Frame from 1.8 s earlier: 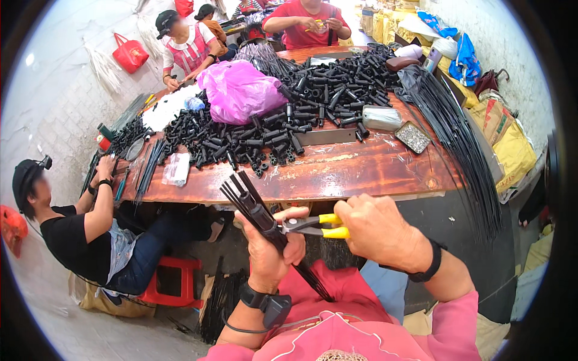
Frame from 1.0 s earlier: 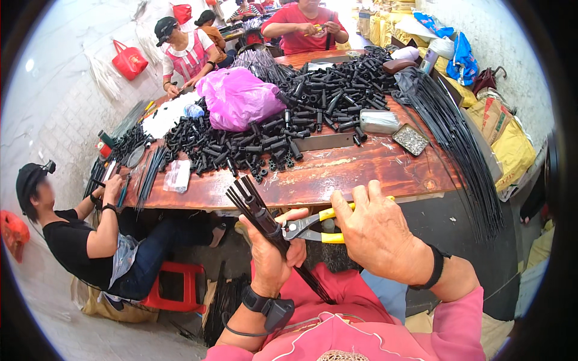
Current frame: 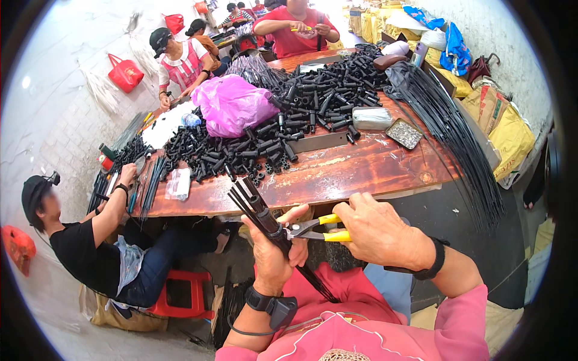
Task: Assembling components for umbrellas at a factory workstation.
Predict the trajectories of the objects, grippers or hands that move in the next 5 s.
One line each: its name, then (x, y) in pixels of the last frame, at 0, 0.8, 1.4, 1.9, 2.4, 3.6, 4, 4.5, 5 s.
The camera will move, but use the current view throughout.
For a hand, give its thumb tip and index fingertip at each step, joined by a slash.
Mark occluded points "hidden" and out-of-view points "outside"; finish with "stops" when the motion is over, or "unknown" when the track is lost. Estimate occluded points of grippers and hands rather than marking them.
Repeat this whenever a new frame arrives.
yellow-handled pliers: (321, 228) (325, 221) (360, 163) (367, 171) stops
bundle of black umbrella ribs with runner: (278, 237) (284, 234) (275, 232) (222, 223) (260, 241) (325, 215) (325, 212) (324, 218) (314, 221)
short thin metal wire: hidden hidden hidden hidden hidden (312, 155) (326, 150) (304, 161) (291, 169)
left hand: (238, 220)/(306, 207) (246, 214)/(315, 210) (229, 210)/(285, 189) (180, 165)/(194, 153) (141, 202)/(156, 187) (328, 196)/(321, 169) (323, 192)/(323, 167) (286, 156)/(304, 165) (277, 163)/(284, 165)
right hand: (349, 236)/(344, 215) (357, 220)/(360, 209) (358, 179)/(373, 165) (327, 296)/(319, 290) (312, 288)/(306, 270) (327, 162)/(317, 151) (341, 149)/(338, 138) (302, 177)/(307, 177) (291, 180)/(299, 179)

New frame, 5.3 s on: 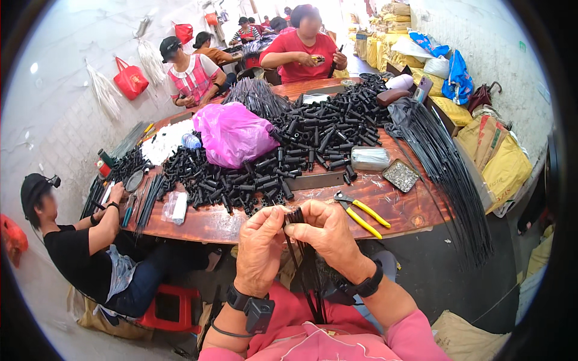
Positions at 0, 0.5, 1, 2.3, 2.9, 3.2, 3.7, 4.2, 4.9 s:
bundle of black umbrella ribs with runner: (307, 264) (309, 265) (309, 255) (317, 259) (314, 268) (313, 265) (315, 264) (317, 264) (320, 268)
small black plastic notch cap: hidden hidden hidden (251, 189) (292, 204) (292, 206) (291, 205) (298, 211) (297, 218)
short thin metal wire: (285, 209) (288, 213) (296, 204) (304, 214) hidden hidden hidden hidden hidden
left hand: (275, 210)/(287, 210) (283, 213)/(286, 210) (289, 205)/(294, 199) (241, 192)/(244, 183) (285, 200)/(289, 196) (285, 199)/(286, 195) (282, 200)/(290, 195) (292, 212)/(298, 202) (294, 223)/(304, 207)
right hand: (286, 225)/(290, 223) (288, 225)/(294, 235) (297, 213)/(295, 217) (304, 223)/(300, 225) (292, 228)/(294, 230) (289, 227)/(294, 230) (290, 226)/(299, 230) (291, 229)/(305, 234) (305, 228)/(305, 235)

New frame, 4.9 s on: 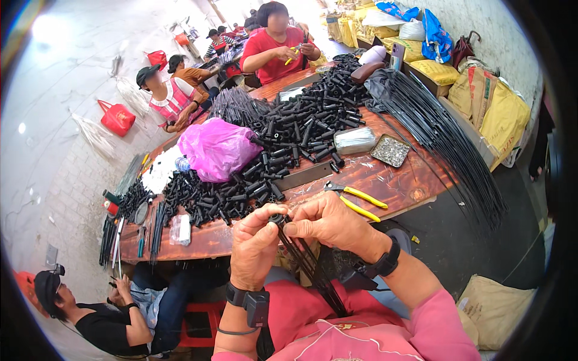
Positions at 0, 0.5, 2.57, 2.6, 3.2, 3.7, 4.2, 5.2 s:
bundle of black umbrella ribs with runner: (310, 265) (310, 274) (276, 248) (275, 248) (268, 269) (279, 280) (278, 303) (334, 300)
small black plastic notch cap: (277, 220) (275, 236) (240, 195) (240, 198) (236, 246) (257, 252) (253, 287) (294, 263)
short thin metal wire: hidden hidden (235, 206) (236, 210) (249, 243) hidden hidden hidden
left hand: (274, 226)/(283, 208) (267, 248)/(289, 232) (256, 206)/(245, 193) (256, 206)/(242, 193) (216, 257)/(257, 249) (257, 257)/(268, 245) (256, 293)/(272, 279) (279, 271)/(309, 252)
right hand: (286, 228)/(291, 235) (285, 246)/(305, 249) (290, 283)/(276, 262) (286, 282)/(275, 263) (286, 292)/(284, 288) (284, 267)/(267, 250) (270, 280)/(266, 276) (323, 263)/(309, 254)

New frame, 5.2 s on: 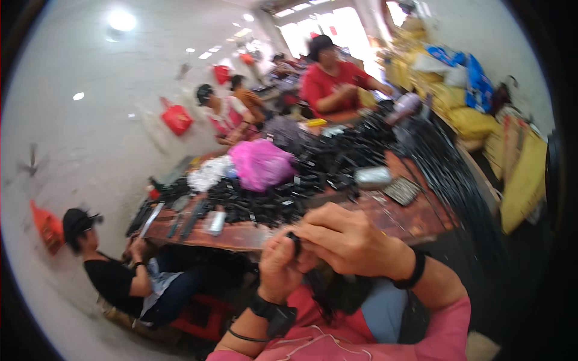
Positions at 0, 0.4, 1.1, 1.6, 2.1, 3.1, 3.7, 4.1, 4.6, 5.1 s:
yellow-handled pliers: hidden hidden (353, 223) (331, 246) (305, 247) (318, 274) (328, 280) (326, 271) (329, 262) (324, 253)
bundle of black umbrella ribs with runner: (312, 275) (312, 243) (291, 270) (280, 263) (287, 264) (290, 269) (297, 269) (296, 265) stops
small black plastic notch cap: (292, 239) (300, 215) (276, 258) (264, 242) (274, 244) (283, 263) (287, 263) (285, 259) (286, 251) (289, 245)
short thin metal wire: hidden hidden (287, 260) (273, 242) hidden hidden hidden hidden hidden hidden
left hand: (279, 239)/(304, 237) (285, 213)/(309, 224) (264, 259)/(288, 266) (255, 240)/(278, 247) (264, 240)/(294, 235) (294, 273)/(305, 250) (302, 278)/(312, 258) (297, 276)/(311, 255) (293, 247)/(312, 246) (270, 226)/(311, 240)
right hand: (311, 245)/(300, 230) (324, 231)/(319, 215) (343, 236)/(355, 226) (331, 265)/(325, 260) (325, 255)/(314, 225) (323, 294)/(334, 297) (334, 304)/(333, 305) (333, 293)/(351, 298) (355, 271)/(355, 256) (343, 268)/(339, 243)

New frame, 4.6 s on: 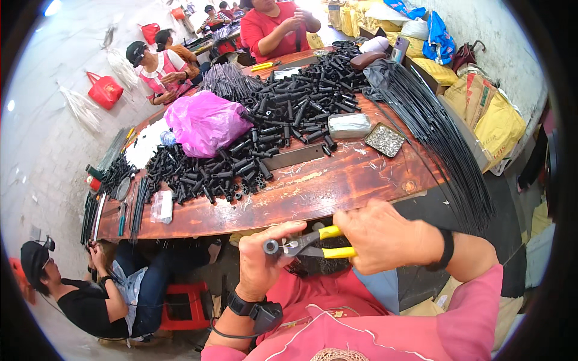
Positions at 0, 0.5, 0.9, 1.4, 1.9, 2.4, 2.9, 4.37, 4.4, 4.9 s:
yellow-handled pliers: (323, 243) (315, 232) (309, 227) (354, 204) (380, 131) (371, 132) (372, 133) (300, 211) (298, 211) (300, 201)
bundle of black umbrella ribs with runner: (291, 260) (286, 254) (284, 252) (280, 246) (291, 236) (299, 231) (301, 242) (294, 260) stops
small black plastic notch cap: (270, 246) (269, 234) (264, 230) (254, 227) (270, 222) (275, 214) (275, 219) (271, 228) stops
left hand: (281, 242)/(300, 229) (238, 216)/(294, 218) (231, 213)/(288, 213) (222, 213)/(272, 213) (264, 233)/(290, 224) (266, 221)/(291, 219) (262, 224)/(290, 223) (246, 223)/(284, 203) (245, 223)/(283, 203) (250, 227)/(285, 206)
right hand: (355, 247)/(352, 228) (340, 245)/(330, 215) (329, 230)/(329, 208) (359, 212)/(365, 202) (389, 140)/(390, 138) (382, 140)/(383, 139) (378, 140)/(379, 136) (287, 230)/(282, 214) (286, 231)/(281, 214) (285, 229)/(279, 218)

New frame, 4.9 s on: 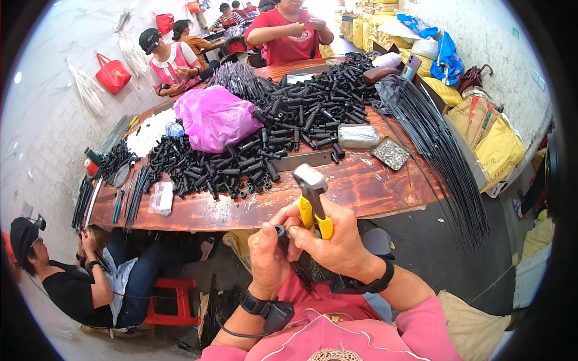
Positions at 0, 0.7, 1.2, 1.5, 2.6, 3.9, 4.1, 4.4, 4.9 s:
yellow-handled pliers: (312, 203) (312, 234) (302, 234) (300, 235) (304, 240) (363, 181) stops
bundle of black umbrella ribs with runner: (296, 264) (279, 264) (276, 264) (275, 266) (273, 267) (202, 307) (211, 296) hidden hidden
small black plastic notch cap: (279, 231) (255, 238) (259, 241) (260, 242) (257, 244) hidden hidden hidden hidden
left hand: (261, 225)/(294, 207) (231, 221)/(285, 213) (242, 220)/(287, 215) (242, 222)/(284, 214) (236, 223)/(291, 224) (197, 279)/(212, 293) (223, 284)/(231, 294) (203, 285)/(198, 282) (244, 257)/(243, 251)
right hand: (295, 230)/(290, 218) (315, 244)/(317, 229) (327, 235)/(323, 217) (331, 234)/(317, 205) (334, 239)/(339, 229) (360, 226)/(357, 220) (382, 246)/(379, 238) (406, 229)/(407, 223) (435, 195)/(441, 186)

